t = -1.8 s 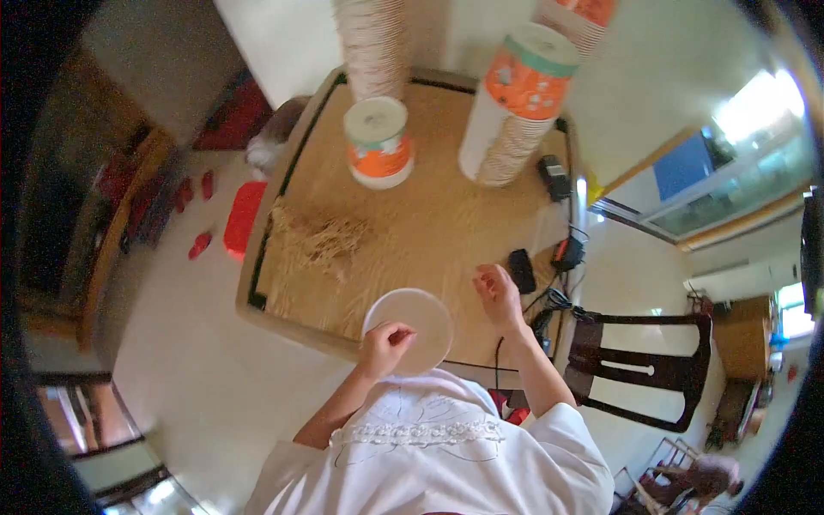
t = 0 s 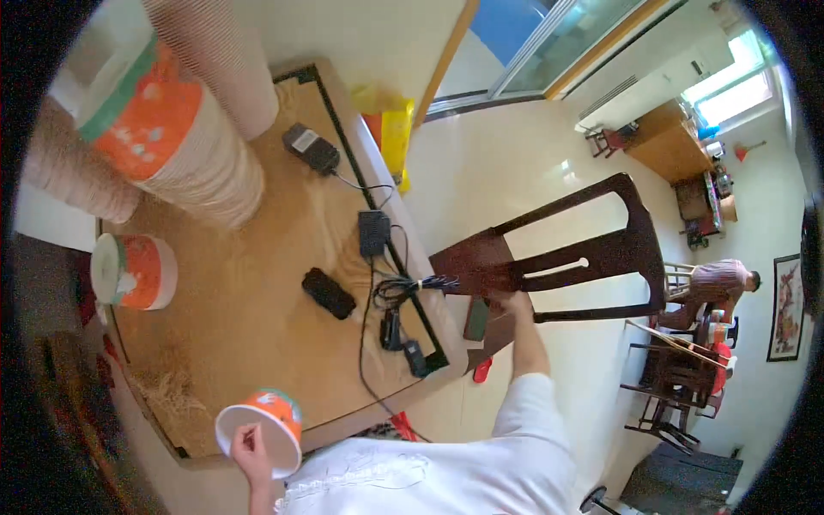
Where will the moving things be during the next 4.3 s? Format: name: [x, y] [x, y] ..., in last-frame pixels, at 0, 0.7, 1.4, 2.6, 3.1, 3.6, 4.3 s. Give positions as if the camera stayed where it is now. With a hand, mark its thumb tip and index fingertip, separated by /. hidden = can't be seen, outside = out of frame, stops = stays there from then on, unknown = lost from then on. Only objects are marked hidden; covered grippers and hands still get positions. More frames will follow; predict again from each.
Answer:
orange and white paper tub: [263, 431] [267, 423] [258, 413] [268, 406] [268, 410] [263, 422] [266, 417]
left hand: [257, 423]/[257, 423] [259, 424]/[258, 420] [276, 408]/[275, 401] [274, 397]/[275, 395] [274, 396]/[276, 393] [276, 411]/[278, 411] [277, 405]/[279, 404]
right hand: [509, 306]/[520, 304] [272, 378]/[259, 363] [281, 406]/[277, 407] [296, 357]/[292, 355] [280, 385]/[274, 379] unknown

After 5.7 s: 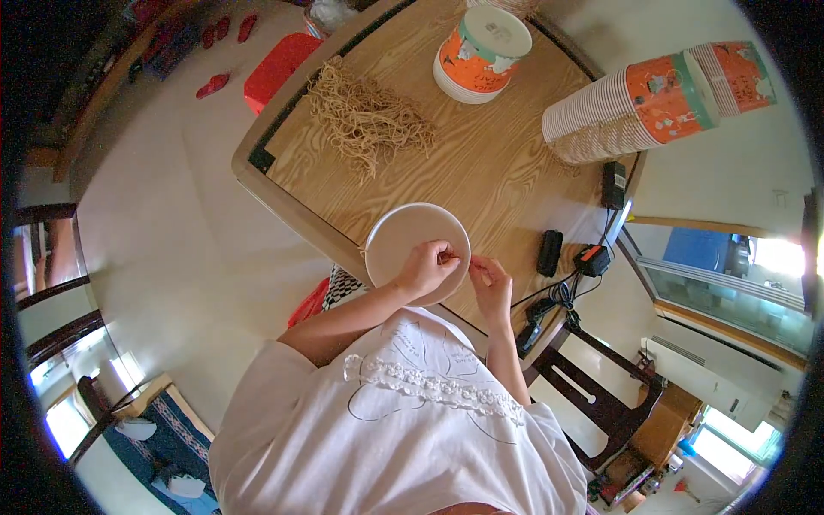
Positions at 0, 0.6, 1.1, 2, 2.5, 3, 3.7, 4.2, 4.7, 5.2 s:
orange and white paper tub: [417, 252] [419, 253] [419, 253] [417, 253] [418, 252] [419, 253] [418, 254] [417, 254] [417, 249] [431, 271]
piece of tan twine: [463, 259] [467, 257] [466, 257] [464, 260] [468, 262] [470, 255] [466, 258] [466, 258] [471, 248] [464, 231]
left hand: [458, 260]/[453, 257] [457, 258]/[454, 257] [456, 257]/[454, 255] [460, 259]/[459, 260] [464, 261]/[465, 259] [454, 260]/[453, 259] [456, 261]/[452, 257] [458, 260]/[454, 257] [457, 230]/[465, 216] [446, 226]/[442, 219]
right hand: [470, 268]/[470, 259] [473, 266]/[473, 256] [471, 268]/[471, 258] [466, 268]/[470, 259] [475, 265]/[476, 266] [484, 260]/[482, 257] [478, 265]/[476, 256] [472, 266]/[471, 259] [476, 256]/[477, 250] [477, 237]/[477, 235]

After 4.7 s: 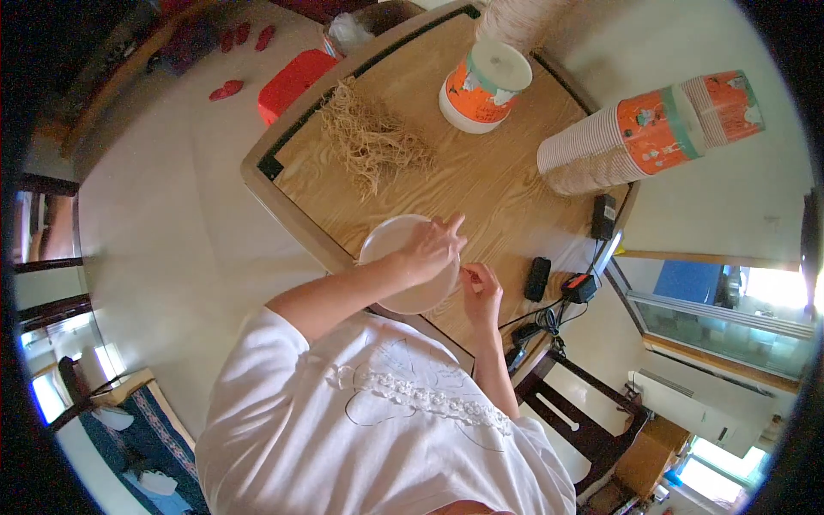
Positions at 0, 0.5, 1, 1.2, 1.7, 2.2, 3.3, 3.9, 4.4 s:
orange and white paper tub: [409, 265] [422, 288] [425, 269] [421, 267] [436, 271] [426, 272] [424, 280] [440, 286] [432, 283]
piece of tan twine: [461, 268] [455, 252] [446, 229] [436, 232] [463, 233] [472, 222] [451, 224] [462, 227] [456, 234]
left hand: [449, 249]/[458, 237] [439, 246]/[435, 238] [409, 243]/[411, 221] [392, 250]/[396, 226] [407, 218]/[408, 198] [457, 232]/[468, 219] [451, 227]/[449, 222] [458, 235]/[457, 231] [447, 234]/[452, 226]
right hand: [466, 276]/[466, 270] [467, 259]/[468, 257] [470, 238]/[471, 235] [470, 235]/[470, 230] [486, 234]/[485, 232] [473, 228]/[470, 228] [458, 229]/[458, 226] [471, 221]/[471, 235] [467, 234]/[466, 237]

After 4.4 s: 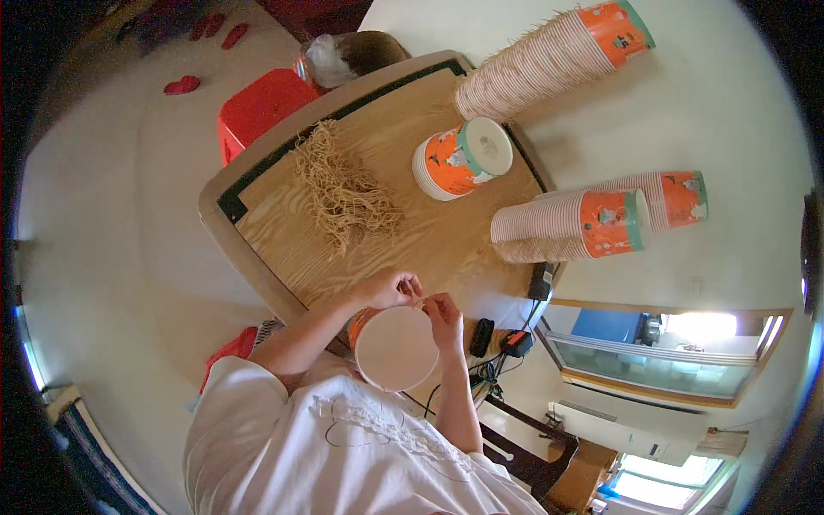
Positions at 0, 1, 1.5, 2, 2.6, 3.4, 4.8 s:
right hand: [430, 302]/[428, 304] [427, 293]/[424, 299] [426, 301]/[423, 305] [427, 305]/[427, 306] [424, 308]/[425, 303] [416, 299]/[415, 296] [411, 302]/[417, 295]

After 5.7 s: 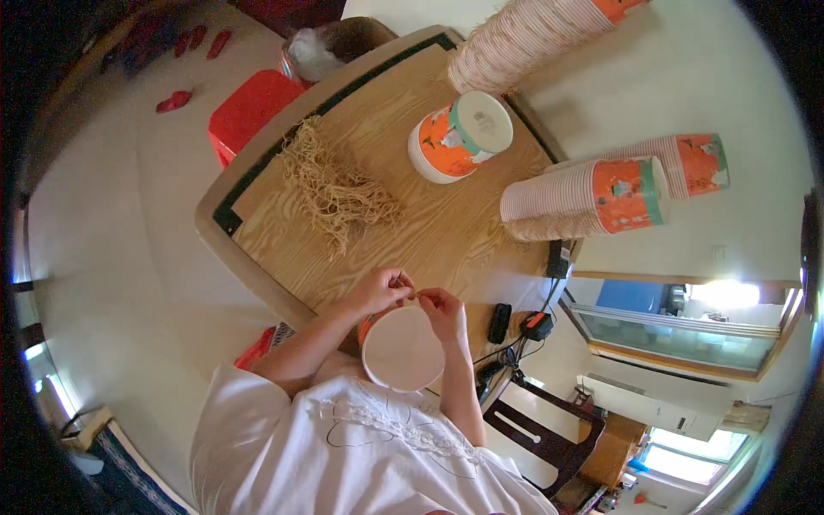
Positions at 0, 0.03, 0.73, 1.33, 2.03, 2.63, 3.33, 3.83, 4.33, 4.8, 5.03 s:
piece of tan twine: [416, 295] [415, 294] [427, 295] [425, 297] [421, 294] [422, 295] [421, 294] [429, 292] [438, 297] [454, 295] [451, 303]
left hand: [410, 289]/[409, 288] [410, 289]/[409, 288] [423, 298]/[423, 292] [421, 296]/[421, 291] [418, 290]/[418, 290] [420, 288]/[417, 290] [419, 286]/[417, 287] [427, 293]/[423, 289] [429, 318]/[434, 299] [452, 294]/[450, 283] [447, 306]/[444, 301]
right hand: [420, 298]/[420, 297] [421, 298]/[421, 297] [430, 300]/[429, 300] [427, 301]/[428, 298] [424, 300]/[424, 299] [425, 297]/[425, 297] [427, 297]/[428, 298] [431, 292]/[432, 296] [436, 295]/[435, 294] [458, 298]/[451, 296] [458, 305]/[453, 303]

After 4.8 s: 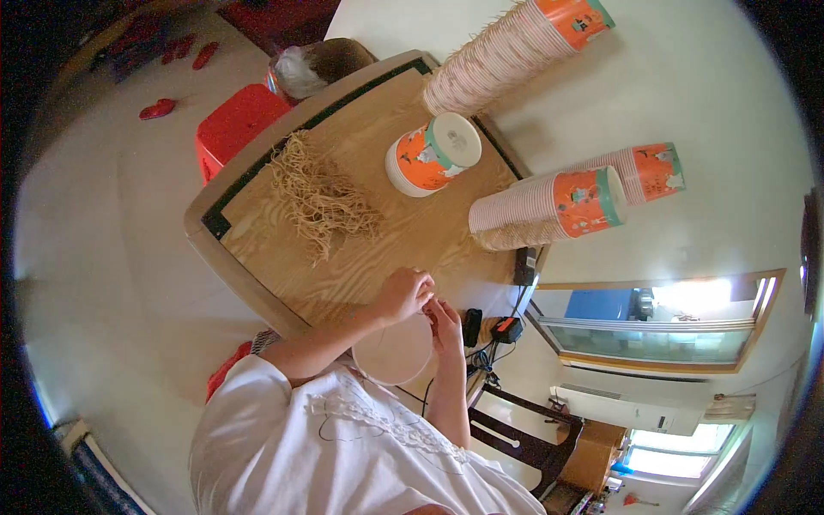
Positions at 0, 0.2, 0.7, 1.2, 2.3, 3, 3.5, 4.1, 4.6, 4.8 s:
piece of tan twine: [431, 299] [428, 308] [423, 309] [422, 308] [418, 305] [420, 295] stops
left hand: [430, 297]/[429, 287] [426, 309]/[423, 305] [421, 306]/[418, 305] [421, 305]/[418, 303] [415, 291]/[411, 288] [416, 293]/[414, 290] [411, 292]/[410, 291] [409, 293]/[409, 291] [412, 297]/[409, 295] [410, 302]/[409, 298]
right hand: [435, 303]/[428, 301] [435, 310]/[430, 308] [430, 308]/[426, 307] [431, 307]/[427, 308] [427, 312]/[422, 311] [424, 300]/[416, 302] [419, 309]/[416, 313] [415, 303]/[411, 306] [420, 297]/[416, 299] [422, 295]/[420, 297]

